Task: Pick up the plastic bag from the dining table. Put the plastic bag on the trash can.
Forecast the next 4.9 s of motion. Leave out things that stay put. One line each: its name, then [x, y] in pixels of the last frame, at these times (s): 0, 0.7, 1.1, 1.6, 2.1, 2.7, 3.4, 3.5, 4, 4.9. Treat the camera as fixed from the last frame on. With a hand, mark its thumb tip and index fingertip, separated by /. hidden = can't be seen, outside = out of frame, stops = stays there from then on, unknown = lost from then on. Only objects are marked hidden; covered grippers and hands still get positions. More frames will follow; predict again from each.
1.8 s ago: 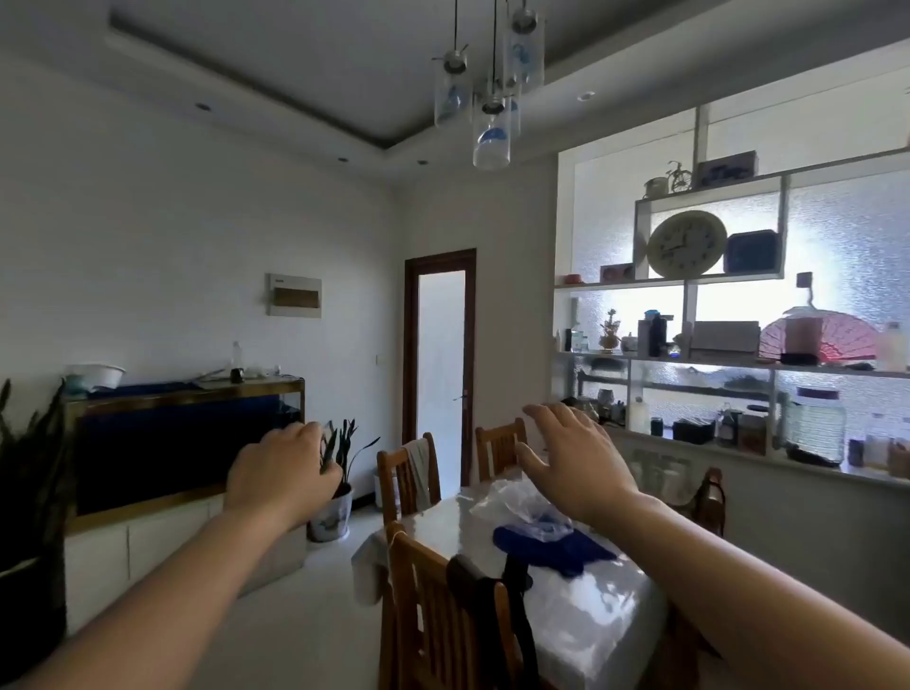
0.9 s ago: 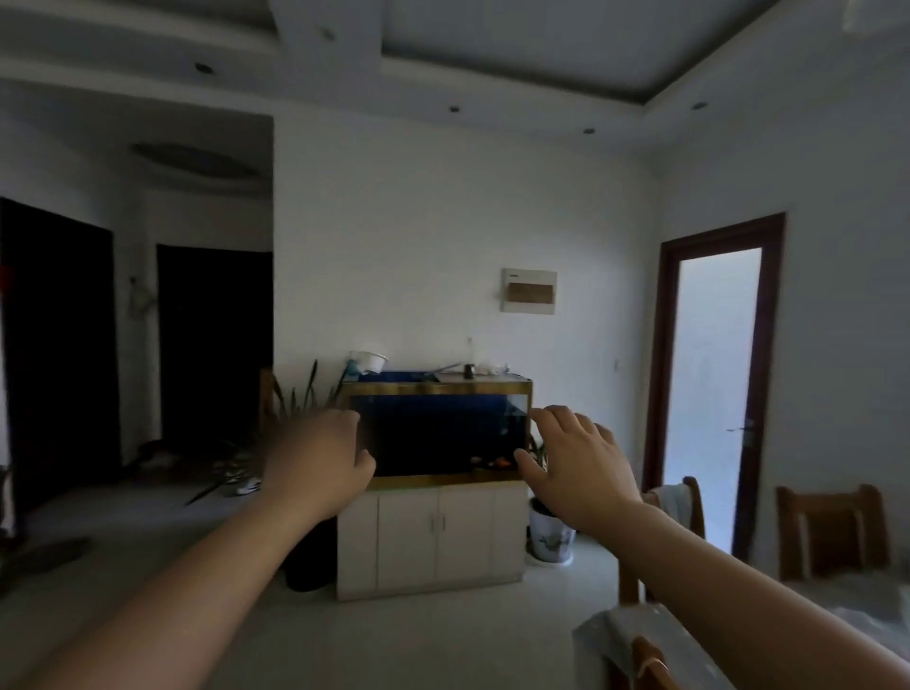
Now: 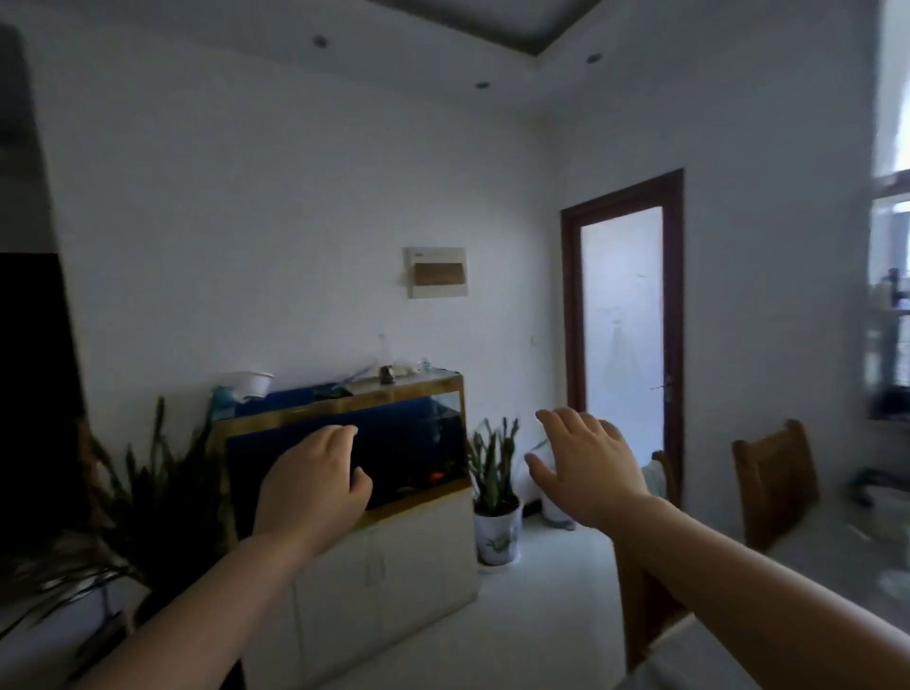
clear plastic bag: outside outside outside outside outside outside [815, 510] [779, 491] [591, 407] [528, 394]
left hand: [360, 459]/[353, 417] [607, 405]/[603, 381] [694, 415]/[692, 393] [756, 425]/[764, 407] [848, 523]/[858, 518] [852, 612]/[859, 602] [744, 454]/[742, 459] [712, 438]/[711, 442] [556, 381]/[558, 386] [523, 364]/[525, 368]
right hand: [524, 451]/[534, 411] [759, 416]/[780, 390] [834, 430]/[860, 407] [859, 459]/[900, 445] outside outside [839, 465]/[843, 462] [788, 452]/[797, 443] [588, 402]/[613, 388] [538, 409]/[553, 396]

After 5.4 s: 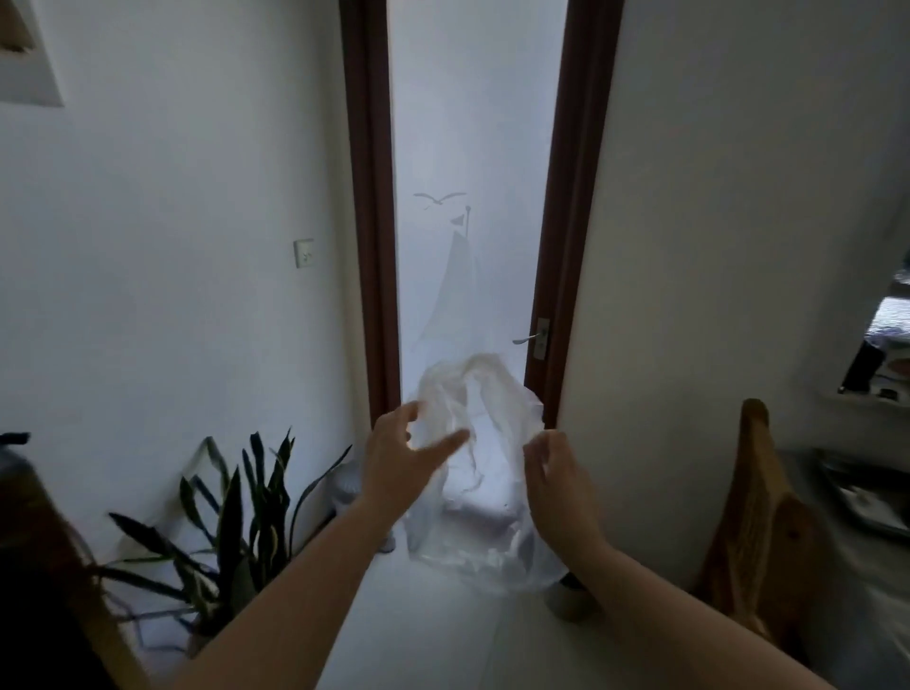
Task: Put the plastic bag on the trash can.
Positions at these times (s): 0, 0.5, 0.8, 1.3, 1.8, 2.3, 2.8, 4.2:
clear plastic bag: [481, 477] [531, 412] [580, 405] [601, 411] [601, 436] [581, 442] [581, 484] [571, 560]
left hand: [466, 429]/[429, 409] [500, 389]/[458, 364] [506, 371]/[506, 381] [556, 391]/[537, 375] [560, 406]/[560, 415] [529, 416]/[532, 419] [556, 468]/[544, 463] [557, 539]/[555, 536]
right hand: [530, 443]/[531, 460] [587, 396]/[581, 395] [651, 386]/[647, 385] [668, 379]/[665, 381] [611, 408]/[628, 393] [636, 437]/[646, 432] [627, 485]/[639, 479] [596, 555]/[596, 549]

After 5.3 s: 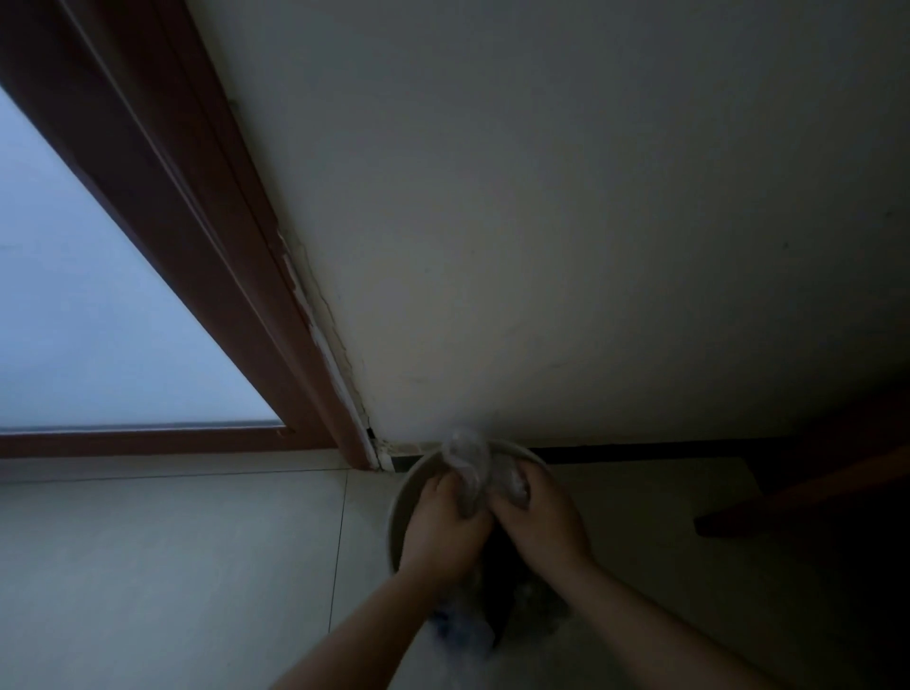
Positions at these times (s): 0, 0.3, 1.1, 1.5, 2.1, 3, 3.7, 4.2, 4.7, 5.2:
clear plastic bag: [486, 548] [495, 551] [480, 534] [487, 538] [477, 549] [470, 545] [472, 536] [496, 535] [478, 545] [485, 543]
left hand: [495, 495]/[489, 481] [435, 454]/[426, 439] [391, 449]/[385, 463] [386, 488]/[393, 502] [353, 660]/[385, 635] [382, 647]/[398, 619] [476, 604]/[456, 503] [460, 570]/[468, 498] [427, 541]/[432, 484] [428, 547]/[416, 494]
right hand: [491, 485]/[503, 462] [539, 461]/[548, 454] [570, 446]/[570, 435] [589, 490]/[576, 502] [623, 618]/[592, 601] [599, 631]/[597, 606] [496, 597]/[494, 493] [505, 558]/[493, 499] [496, 525]/[480, 484] [508, 482]/[533, 420]

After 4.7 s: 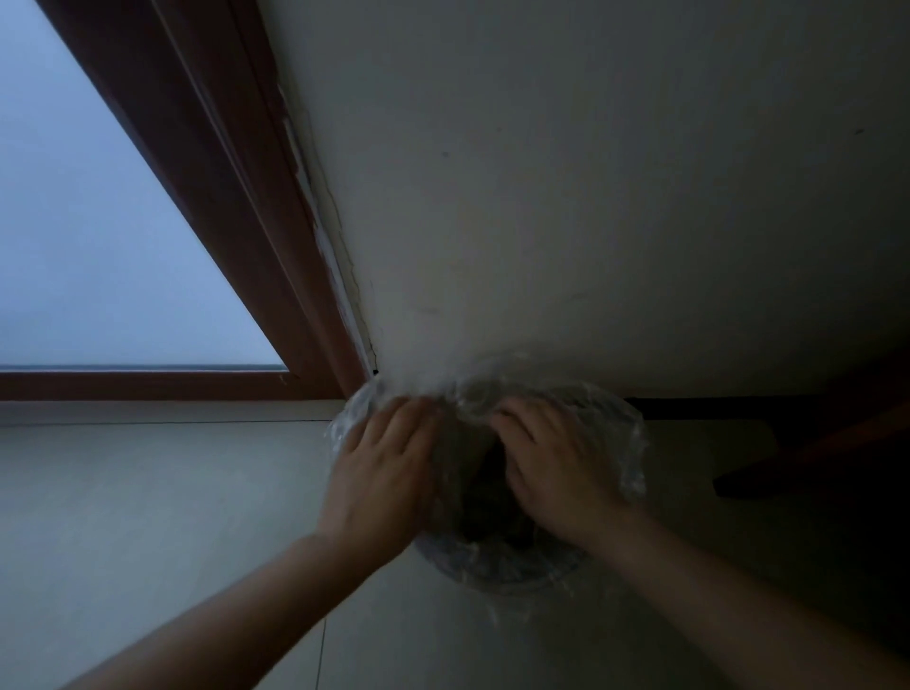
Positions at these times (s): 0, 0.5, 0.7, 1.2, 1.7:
left hand: [437, 475]/[442, 417] [438, 480]/[424, 431] [436, 499]/[422, 413] [426, 552]/[432, 491] [422, 523]/[415, 421]
right hand: [510, 464]/[493, 422] [522, 424]/[551, 361] [528, 467]/[552, 385] [560, 563]/[543, 481] [582, 539]/[610, 420]

